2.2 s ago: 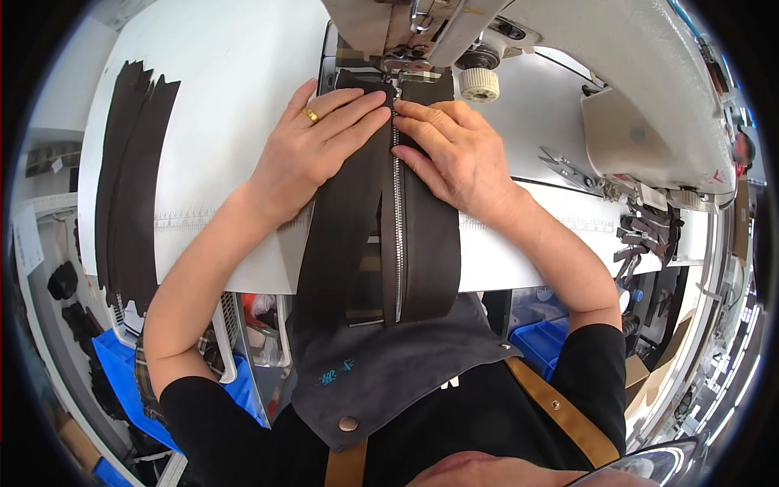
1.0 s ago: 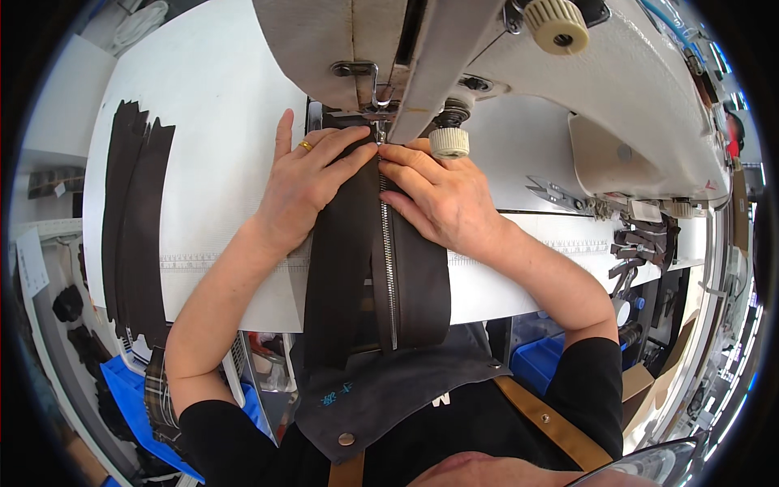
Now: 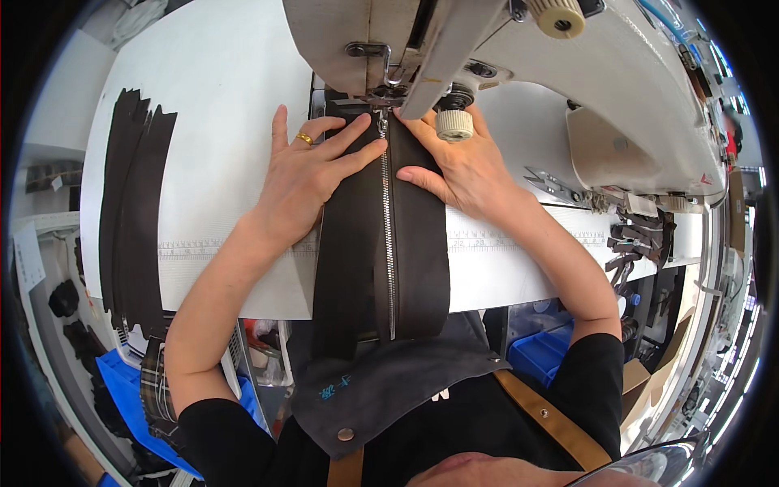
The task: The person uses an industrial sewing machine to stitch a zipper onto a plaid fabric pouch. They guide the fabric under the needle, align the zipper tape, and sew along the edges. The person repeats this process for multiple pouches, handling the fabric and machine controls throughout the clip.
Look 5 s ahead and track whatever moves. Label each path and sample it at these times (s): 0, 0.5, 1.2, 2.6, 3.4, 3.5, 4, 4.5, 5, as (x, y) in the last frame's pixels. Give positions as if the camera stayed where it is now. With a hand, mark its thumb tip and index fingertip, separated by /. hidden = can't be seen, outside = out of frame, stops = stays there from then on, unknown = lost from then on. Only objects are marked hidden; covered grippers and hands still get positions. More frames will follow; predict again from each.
left hand: (350, 175)/(378, 144) (349, 176)/(377, 144) (363, 178)/(377, 138) (359, 179)/(376, 137) (360, 177)/(376, 133) (359, 178)/(375, 136) (336, 170)/(367, 157) (341, 178)/(369, 157) (335, 167)/(370, 155)
right hand: (400, 170)/(411, 122) (397, 176)/(411, 120) (531, 176)/(551, 112) (394, 107)/(402, 105) (391, 123)/(396, 114) (390, 121)/(393, 112) (390, 122)/(393, 108) (391, 121)/(393, 106) (390, 125)/(399, 117)

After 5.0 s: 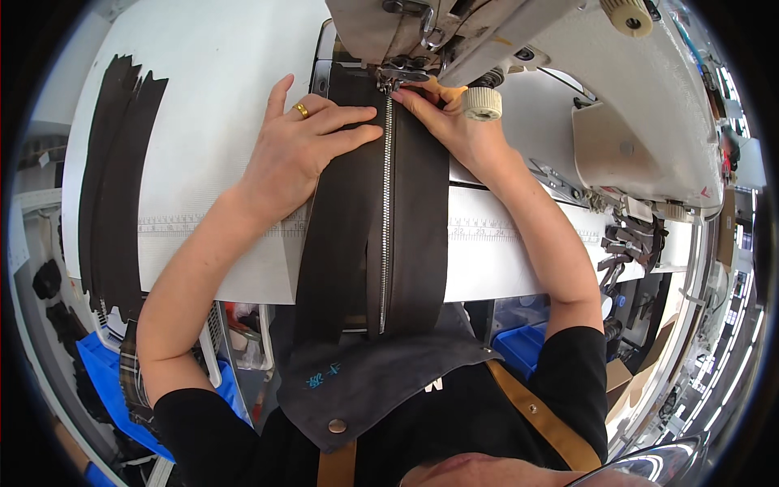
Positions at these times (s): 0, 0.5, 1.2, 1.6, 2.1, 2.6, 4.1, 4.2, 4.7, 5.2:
plaid panel with zipper and brown lining: (383, 197) (386, 193) (380, 185) (382, 187) (383, 183) (386, 189) (387, 181) (386, 180) (387, 157) (388, 130)
left hand: (334, 142)/(372, 132) (323, 128)/(373, 122) (329, 128)/(373, 110) (336, 268)/(352, 256) (312, 270)/(364, 270) (347, 282)/(366, 251) (366, 166)/(373, 126) (363, 168)/(373, 124) (365, 158)/(376, 121) (361, 150)/(371, 119)
right hand: (395, 103)/(405, 96) (410, 93)/(415, 78) (427, 114)/(400, 89) (440, 251)/(434, 225) (402, 288)/(386, 253) (398, 302)/(382, 273) (401, 311)/(378, 282) (402, 308)/(378, 279) (402, 290)/(383, 253) (410, 242)/(383, 214)

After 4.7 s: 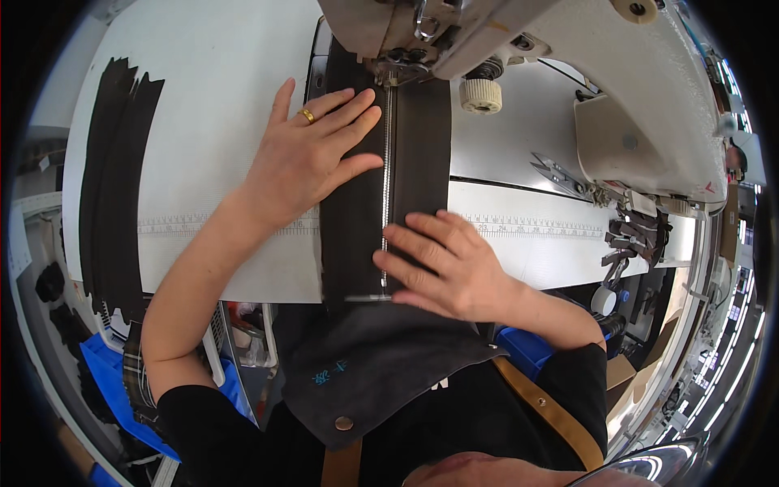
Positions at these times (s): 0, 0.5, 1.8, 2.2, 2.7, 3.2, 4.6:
plaid panel with zipper and brown lining: (387, 152) (388, 127) (381, 130) (376, 133) (353, 122) (384, 131) (379, 125)
left hand: (364, 153)/(375, 116) (360, 145)/(370, 114) (354, 117)/(364, 98) (365, 88)/(367, 81) (361, 86)/(367, 83) (364, 92)/(369, 83) (349, 91)/(367, 88)
right hand: (403, 286)/(384, 250) (412, 238)/(384, 210) (403, 98)/(409, 93) (383, 111)/(398, 100) (361, 151)/(355, 130) (354, 214)/(348, 143) (423, 116)/(391, 93)

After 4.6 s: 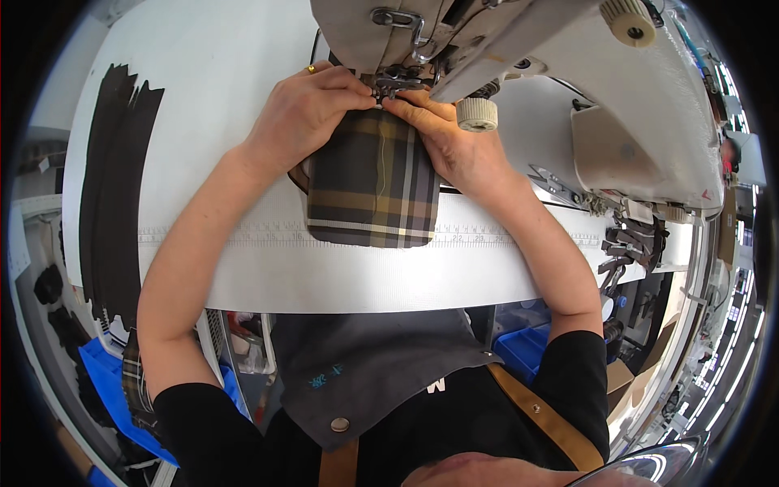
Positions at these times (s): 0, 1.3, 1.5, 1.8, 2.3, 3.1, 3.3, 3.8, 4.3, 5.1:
plaid panel with zipper and brown lining: (377, 134) (305, 130) (296, 184) (294, 177) (179, 459) stops
plaid panel with slot: hidden hidden hidden hidden hidden (159, 347) (158, 341) (142, 353) (261, 256) (310, 187)
metal thread snips: (555, 185) (549, 171) (505, 180) (396, 176) (567, 182) stops
left hand: (348, 102)/(365, 99) (333, 203)/(325, 205) (322, 294)/(318, 295) (327, 298)/(324, 300) (153, 226)/(170, 183) (133, 429)/(118, 432) (144, 333)/(127, 322) (111, 346)/(108, 341) (203, 238)/(196, 215) (319, 138)/(336, 115)
right hand: (421, 127)/(389, 105) (539, 180)/(554, 162) (485, 193)/(504, 168) (412, 196)/(415, 181) (417, 209)/(408, 161) (386, 195)/(367, 154) (387, 190)/(368, 155) (392, 188)/(375, 156) (267, 342)/(235, 227) (378, 193)/(356, 171)

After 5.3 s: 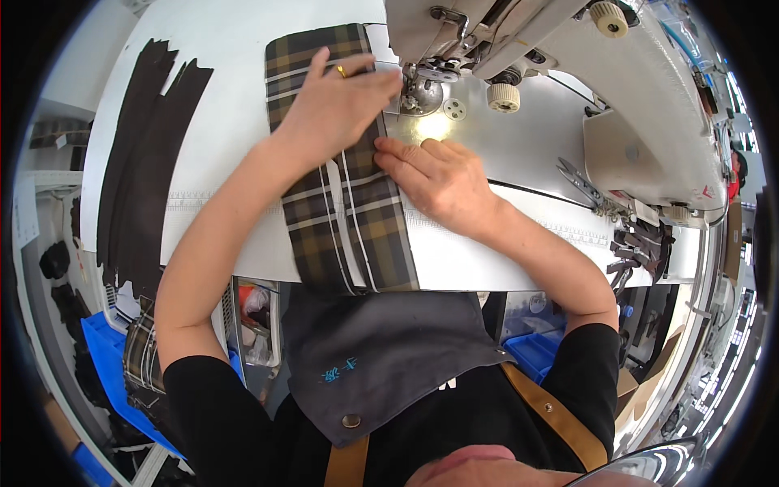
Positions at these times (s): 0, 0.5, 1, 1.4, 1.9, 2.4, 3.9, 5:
plaid panel with slot: (341, 170) (411, 170) (409, 173) (406, 187) (389, 176) (394, 178) (416, 167) (415, 180)
brown metal-toothed zipper: hidden hidden hidden hidden hidden hidden (437, 247) (418, 190)
left hand: (378, 102)/(388, 82) (392, 120)/(395, 99) (398, 154)/(401, 117) (384, 147)/(395, 114) (369, 128)/(381, 105) (380, 135)/(398, 113) (440, 323)/(464, 315) (386, 125)/(398, 108)
right hand: (404, 172)/(391, 155) (476, 143)/(460, 122) (465, 104)/(469, 100) (466, 110)/(465, 101) (644, 259)/(648, 247) (678, 259)/(684, 245) (448, 232)/(437, 208) (445, 132)/(432, 117)

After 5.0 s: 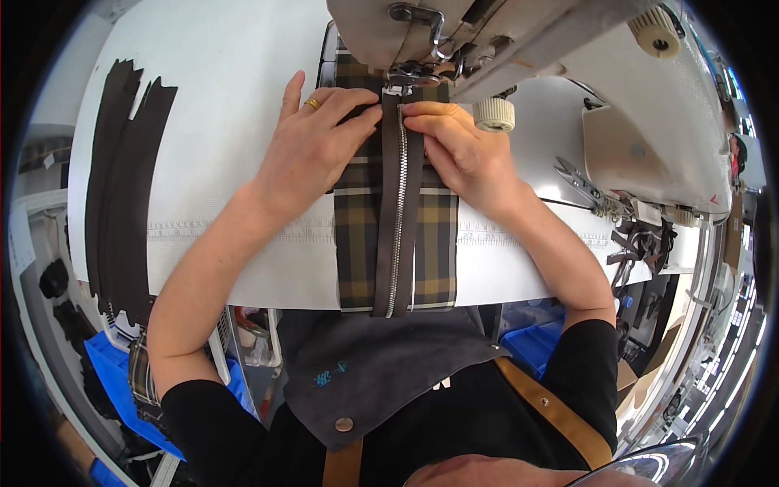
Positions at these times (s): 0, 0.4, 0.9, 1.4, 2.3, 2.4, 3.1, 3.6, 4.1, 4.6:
plaid panel with slot: (397, 189) (395, 190) (396, 186) (389, 173) (393, 174) (392, 173) (391, 181) (393, 182) (414, 203) (425, 207)
brown lining strip: hidden hidden hidden hidden (142, 199) (142, 198) (230, 248) (277, 285) (354, 224) (352, 217)
stack of brown lining strips: (134, 195) (134, 195) (134, 195) (134, 195) (134, 213) (134, 211) (148, 178) stops
left hand: (362, 131)/(374, 111) (357, 135)/(377, 117) (362, 133)/(380, 115) (336, 146)/(343, 123) (195, 141)/(186, 128) (195, 139)/(186, 127) (251, 250)/(257, 235) (250, 289)/(290, 256) (344, 163)/(377, 123) (355, 141)/(386, 118)
right hand: (427, 135)/(412, 121) (413, 137)/(414, 131) (418, 135)/(409, 122) (417, 137)/(414, 119) (418, 132)/(410, 117) (418, 132)/(410, 116) (414, 131)/(410, 117) (413, 133)/(398, 116) (410, 138)/(404, 119) (408, 141)/(408, 122)

